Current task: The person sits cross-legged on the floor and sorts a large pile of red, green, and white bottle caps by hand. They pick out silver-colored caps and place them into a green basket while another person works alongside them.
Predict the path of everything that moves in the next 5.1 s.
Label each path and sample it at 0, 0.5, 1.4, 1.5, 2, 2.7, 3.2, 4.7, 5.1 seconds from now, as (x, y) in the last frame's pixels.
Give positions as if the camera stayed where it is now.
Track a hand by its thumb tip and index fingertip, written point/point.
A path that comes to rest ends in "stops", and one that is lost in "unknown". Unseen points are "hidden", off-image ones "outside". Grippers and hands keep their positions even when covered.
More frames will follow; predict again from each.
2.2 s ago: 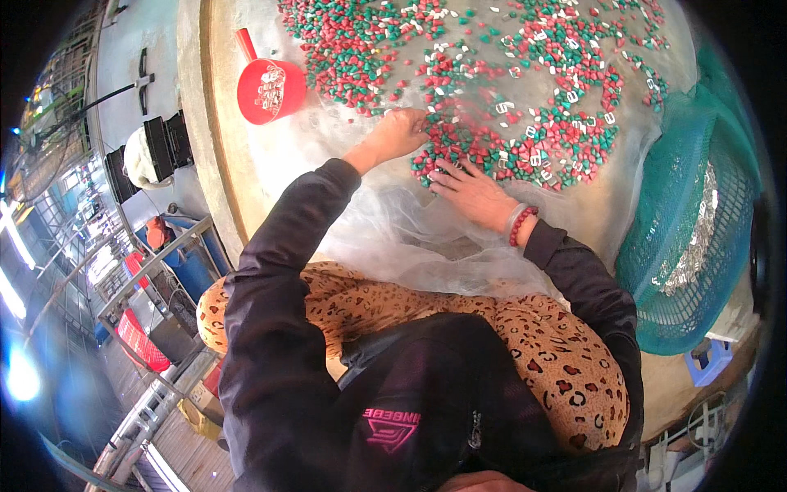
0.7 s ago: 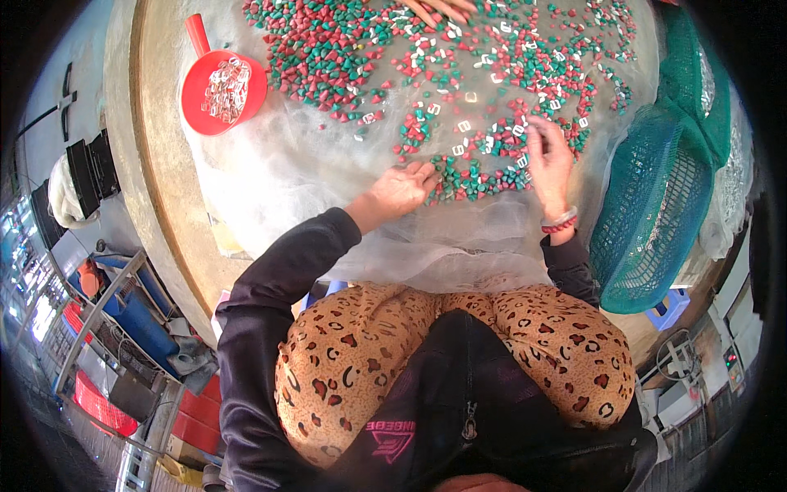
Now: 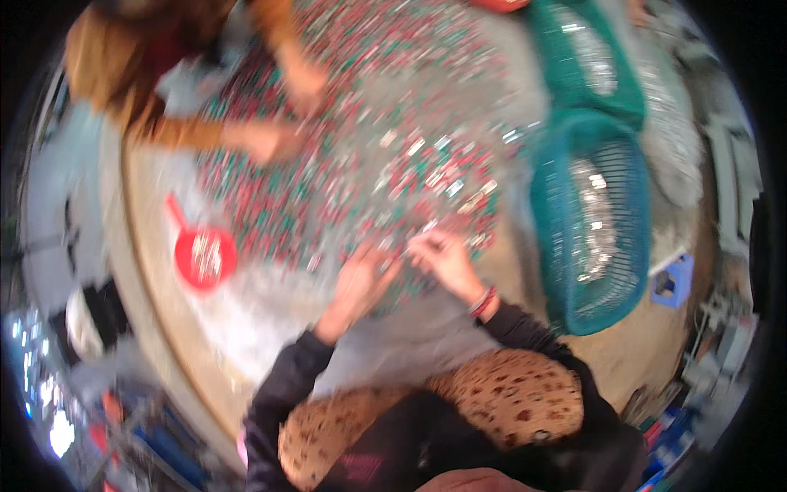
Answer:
left hand: (398, 268)/(385, 251) (342, 264)/(340, 244) (317, 264)/(319, 253) (324, 259)/(324, 252) (332, 233)/(338, 235) (358, 250)/(360, 243) (344, 227)/(345, 220) (397, 223)/(390, 218) (383, 214)/(380, 213)
right hand: (417, 244)/(413, 246) (633, 108)/(622, 97) (431, 245)/(417, 241) (411, 235)/(403, 230) (397, 235)/(394, 227) (397, 220)/(393, 209) (395, 214)/(408, 209) (420, 280)/(426, 271) (446, 255)/(448, 247)

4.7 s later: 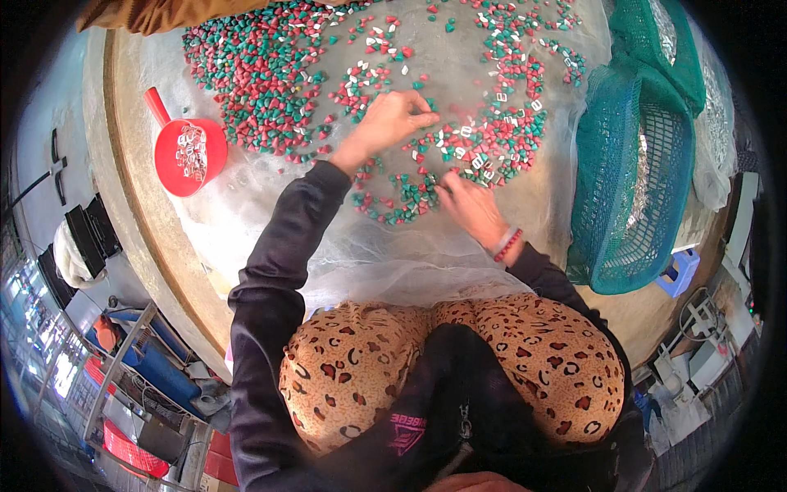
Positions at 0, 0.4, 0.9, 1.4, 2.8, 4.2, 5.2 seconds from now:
handful of silver metal pieces: hidden hidden hidden (422, 143) (445, 121) hidden hidden
handful of silver metal pieces: hidden hidden (538, 168) (490, 159) (546, 167) hidden hidden
left hand: (426, 120)/(418, 114) (413, 108)/(409, 106) (416, 183)/(413, 169) (429, 153)/(436, 154) (466, 105)/(463, 122) (486, 87)/(482, 80) (476, 58)/(466, 47)
right hand: (442, 190)/(451, 181) (476, 167)/(479, 159) (532, 158)/(526, 157) (489, 160)/(491, 158) (549, 156)/(539, 156) (507, 125)/(513, 124) (522, 111)/(528, 110)

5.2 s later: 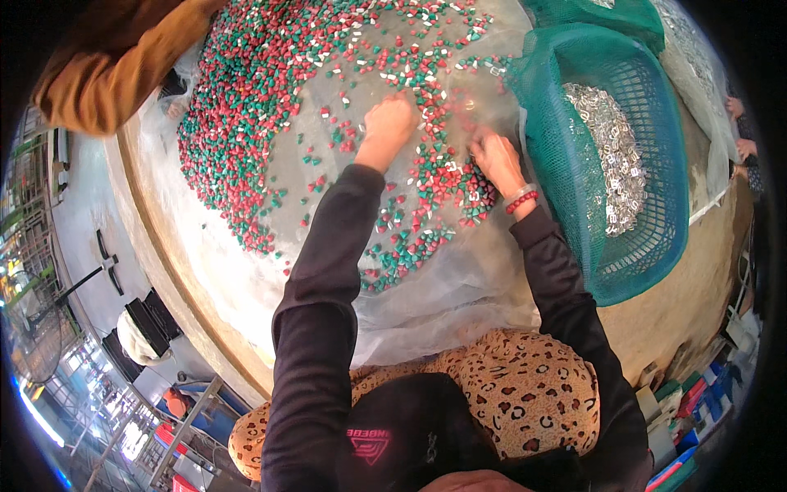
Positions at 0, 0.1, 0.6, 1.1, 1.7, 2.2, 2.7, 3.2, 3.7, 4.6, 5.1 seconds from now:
handful of silver metal pieces: hidden hidden (410, 151) hidden hidden hidden (393, 161) hidden hidden hidden hidden
handful of silver metal pieces: hidden hidden hidden (512, 170) hidden hidden (493, 213) hidden hidden hidden hidden
left hand: (410, 113)/(400, 106) (405, 112)/(396, 106) (413, 130)/(424, 135) (421, 130)/(425, 137) (440, 168)/(445, 159) (460, 169)/(450, 159) (386, 151)/(392, 150) (537, 215)/(540, 205) (400, 164)/(408, 165) (426, 174)/(429, 162) (363, 111)/(366, 99)
right hand: (473, 143)/(480, 139) (479, 146)/(485, 140) (469, 145)/(476, 138) (517, 158)/(514, 167) (476, 205)/(477, 194) (465, 204)/(473, 198) (484, 200)/(487, 214) (540, 163)/(526, 157) (638, 177)/(649, 156) outside (473, 115)/(471, 100)

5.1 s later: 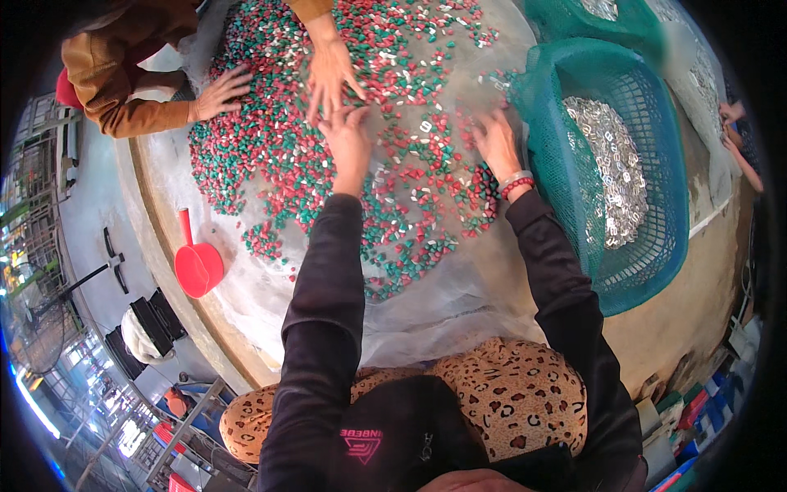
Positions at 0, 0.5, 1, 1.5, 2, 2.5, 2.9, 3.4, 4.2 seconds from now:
white mesh sheet: (350, 172) (350, 172) (350, 172) (350, 172) (350, 172) (350, 172) (350, 172) (350, 172) (326, 164)
left hand: (371, 123)/(374, 112) (426, 128)/(419, 122) (424, 186)/(429, 176) (431, 160)/(430, 161) (390, 185)/(392, 175) (402, 194)/(405, 183) (238, 210)/(231, 198) (237, 307)/(237, 311) (273, 285)/(260, 278)
right hand: (477, 128)/(476, 113) (491, 95)/(492, 93) (500, 98)/(500, 94) (473, 126)/(460, 132) (684, 128)/(656, 145) unknown

